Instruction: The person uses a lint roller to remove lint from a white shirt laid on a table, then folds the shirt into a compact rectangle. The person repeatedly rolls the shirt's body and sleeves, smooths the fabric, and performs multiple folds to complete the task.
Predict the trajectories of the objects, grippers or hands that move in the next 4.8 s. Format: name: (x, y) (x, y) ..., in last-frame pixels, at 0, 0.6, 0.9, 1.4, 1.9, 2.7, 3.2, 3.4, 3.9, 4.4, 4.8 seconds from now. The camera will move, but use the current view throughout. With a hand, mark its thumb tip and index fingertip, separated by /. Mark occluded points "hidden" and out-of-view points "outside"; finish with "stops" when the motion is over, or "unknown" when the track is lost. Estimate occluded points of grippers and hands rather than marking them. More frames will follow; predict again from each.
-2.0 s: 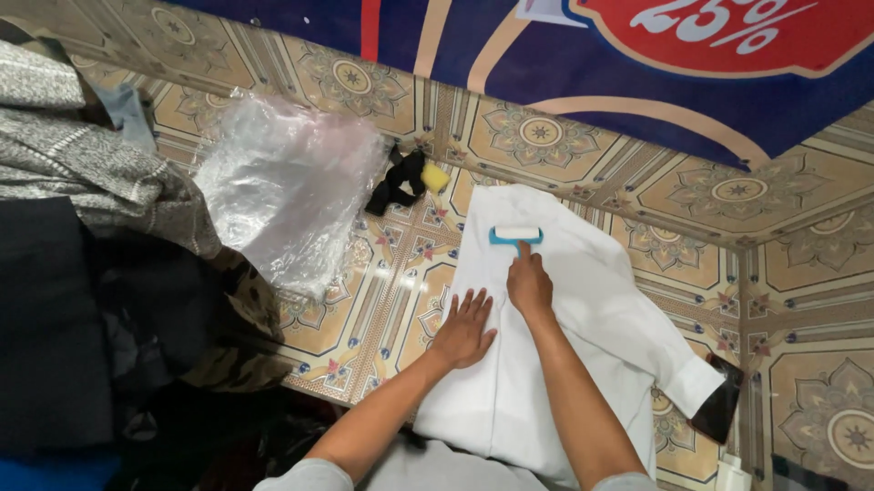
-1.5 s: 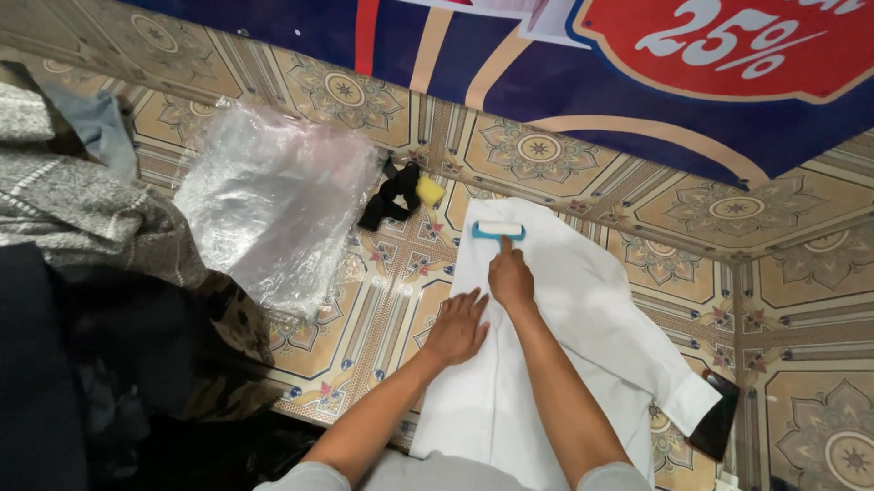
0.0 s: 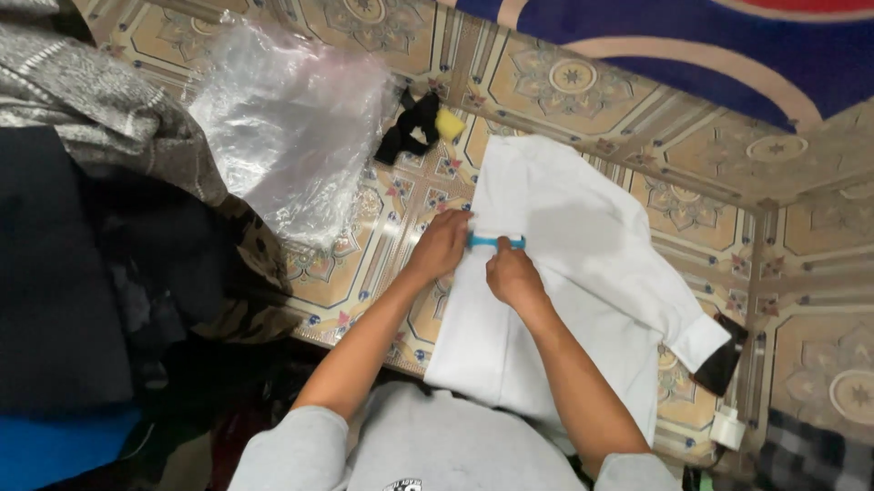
blue lint roller: (498, 243) (497, 297) (487, 355) (474, 383) (455, 391) (486, 366) (481, 333) (502, 332) (515, 285) (515, 233) (525, 174)
left hand: (464, 224)/(474, 217) (483, 275)/(490, 271) (471, 294)/(491, 277) (471, 312)/(491, 281) (471, 312)/(490, 280) (465, 281)/(495, 255) (465, 269)/(489, 244) (464, 265)/(484, 240) (470, 247)/(473, 226) (475, 248)/(476, 224) (507, 277)/(501, 242)
right hand: (498, 256)/(504, 244) (491, 319)/(494, 303) (499, 370)/(493, 351) (500, 395)/(474, 381) (480, 405)/(454, 388) (505, 380)/(485, 360) (501, 349)/(482, 327) (520, 346)/(503, 328) (534, 300)/(516, 283) (533, 245)/(517, 230) (532, 193)/(528, 175)

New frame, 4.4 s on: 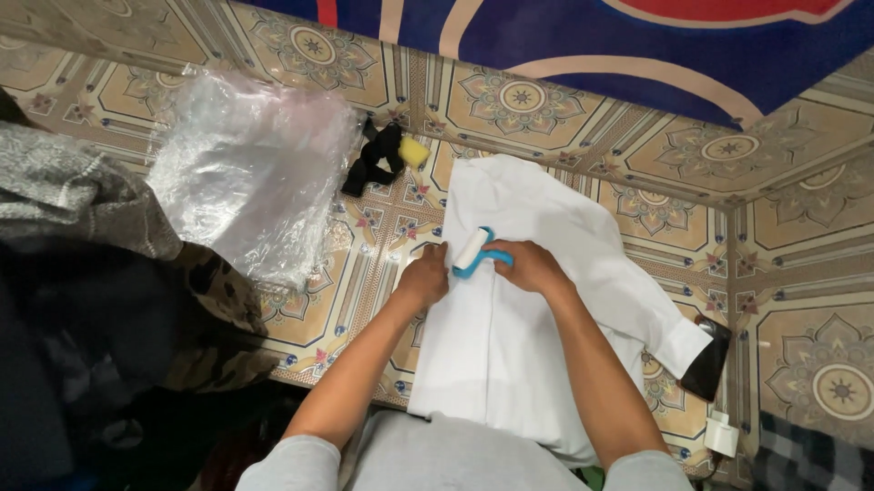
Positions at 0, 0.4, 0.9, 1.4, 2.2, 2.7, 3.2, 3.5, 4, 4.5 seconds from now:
blue lint roller: (479, 254) (485, 196) (634, 213) (661, 230) stops
left hand: (444, 271)/(444, 247) (478, 298)/(471, 263) (497, 306)/(495, 264) (496, 306)/(493, 266) (489, 261)/(482, 253) (474, 274)/(459, 259) (460, 333)/(463, 323) (459, 336)/(462, 329) (455, 356)/(452, 342) (472, 264)/(449, 249)
right hand: (499, 264)/(483, 250) (497, 211)/(491, 194) (632, 233)/(648, 221) (653, 304)/(663, 294) (485, 394)/(459, 383) (458, 388)/(470, 368) (476, 351)/(472, 354) (476, 357)/(473, 359) (468, 415)/(469, 403) (468, 427)/(465, 401)

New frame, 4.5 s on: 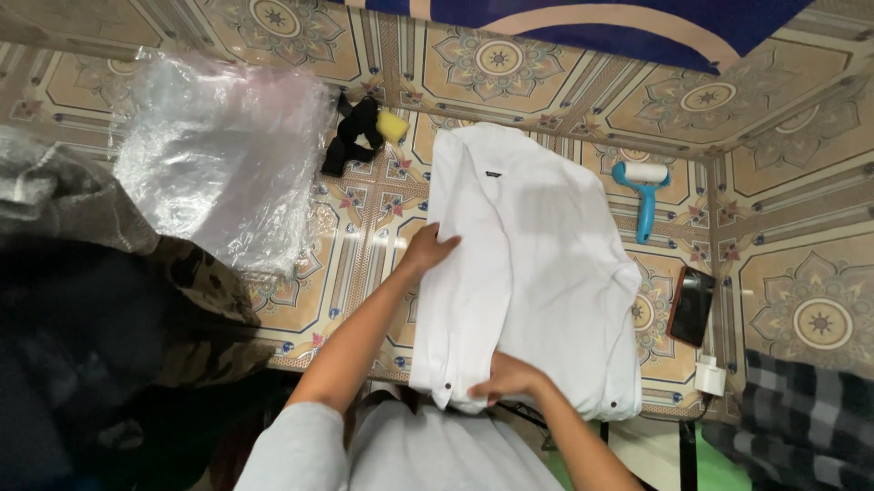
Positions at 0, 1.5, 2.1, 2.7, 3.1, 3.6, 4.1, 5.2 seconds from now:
blue lint roller: (643, 188) (643, 188) (643, 188) (637, 174) (490, 230) (469, 198) (462, 198) (465, 314)
left hand: (461, 236)/(436, 223) (462, 133)/(455, 126) (476, 181)/(470, 152) (491, 263)/(475, 231) (485, 294)/(466, 258) (463, 319)/(452, 285) (438, 321)/(441, 301) (418, 329)/(415, 313)
right hand: (470, 395)/(465, 371) (491, 228)/(493, 209) (475, 231)/(489, 203) (629, 203)/(639, 200) (506, 252)/(516, 242) (480, 213)/(493, 204) (469, 215)/(482, 212) (472, 337)/(488, 322)

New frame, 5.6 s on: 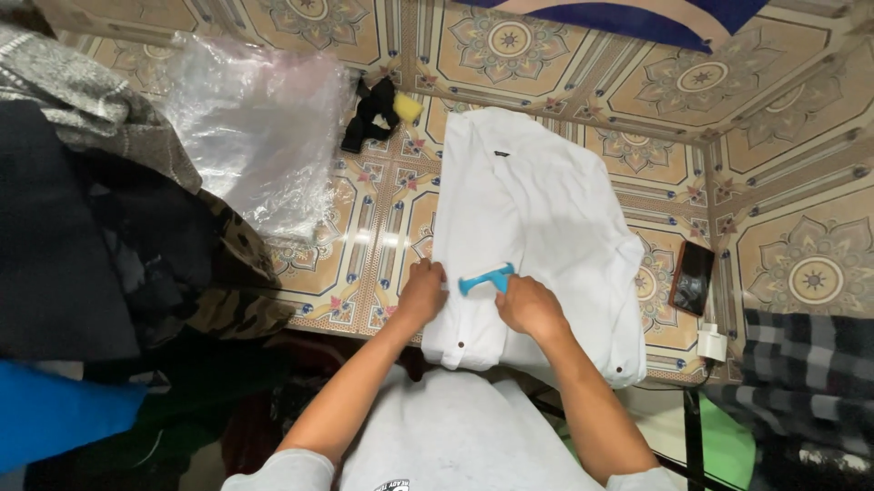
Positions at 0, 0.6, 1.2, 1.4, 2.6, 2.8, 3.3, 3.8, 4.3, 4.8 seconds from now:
blue lint roller: (490, 278) (490, 195) (478, 138) (482, 146) (530, 255) (517, 256) (485, 177) (470, 126) (672, 178) (685, 182)
left hand: (442, 294)/(442, 282) (468, 320)/(475, 290) (467, 318)/(475, 289) (468, 315)/(473, 290) (448, 315)/(451, 259) (447, 315)/(451, 260) (449, 316)/(451, 260) (449, 307)/(450, 256) (461, 240)/(445, 209) (538, 302)/(540, 284)
right hand: (499, 294)/(515, 293) (496, 220)/(506, 220) (484, 162)/(495, 161) (489, 167)/(500, 166) (544, 276)/(548, 269) (527, 280)/(536, 273) (495, 199)/(504, 199) (481, 148)/(487, 146) (648, 194)/(662, 187) (618, 261)/(632, 254)

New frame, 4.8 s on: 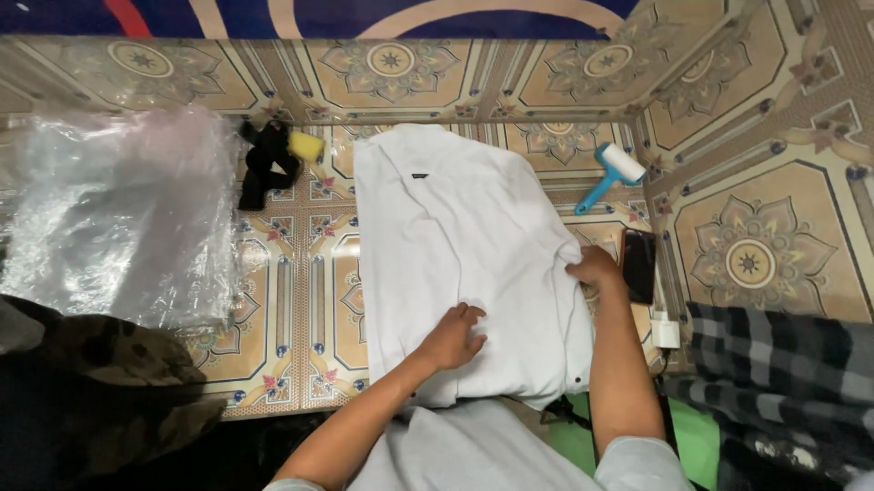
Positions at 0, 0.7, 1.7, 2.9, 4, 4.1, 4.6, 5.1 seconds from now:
white long-sleeved shirt: (472, 267) (447, 280) (439, 275) (430, 269) stops
left hand: (482, 339)/(483, 316) (493, 312)/(474, 283) (378, 278)/(360, 265) (499, 386)/(494, 370) (323, 293)/(315, 269) (285, 285)/(267, 260) (474, 337)/(448, 315) (466, 384)/(459, 378)
right hand: (561, 270)/(576, 255) (472, 247)/(468, 216) (487, 260)/(489, 240) (471, 161)/(467, 157) (457, 188)/(460, 160) (459, 183)/(459, 158) (451, 172)/(446, 147) (443, 155)/(443, 155)

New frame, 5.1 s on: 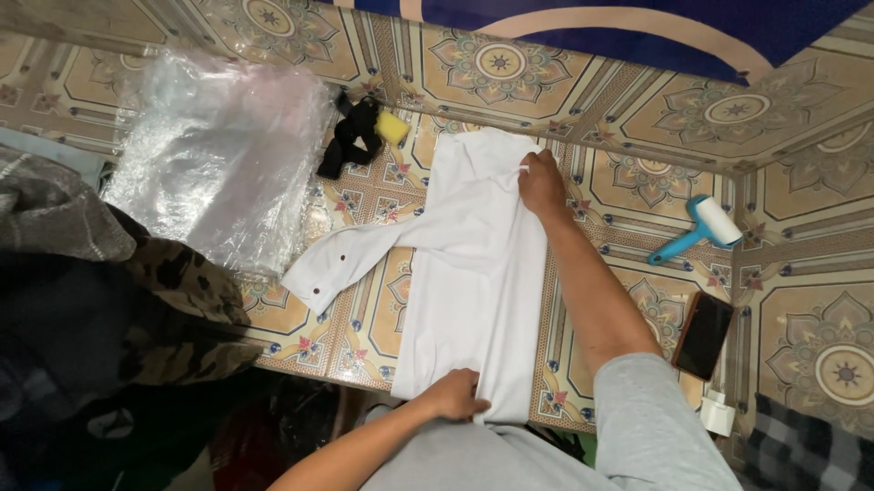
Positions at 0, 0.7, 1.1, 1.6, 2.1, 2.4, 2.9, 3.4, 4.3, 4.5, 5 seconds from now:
blue lint roller: (701, 229) (701, 229) (701, 229) (701, 229) (701, 229) (701, 229) (701, 229) (701, 229) (555, 211) (548, 196) (540, 185)
left hand: (488, 406)/(482, 396) (399, 268)/(390, 230) (347, 231)/(357, 225) (341, 269)/(314, 238) (351, 274)/(344, 237) (439, 271)/(432, 234) (441, 229)/(428, 204) (436, 235)/(421, 203) (499, 302)/(500, 266) (485, 303)/(490, 263) (446, 298)/(440, 262)
right hand: (524, 168)/(523, 167) (511, 233)/(515, 212) (503, 249)/(516, 227) (507, 246)/(517, 226) (505, 246)/(517, 224) (504, 245)/(517, 223) (531, 199)/(532, 179) (533, 192)/(537, 170) (552, 239)/(561, 210) (539, 227)/(554, 197) (541, 216)/(552, 189)

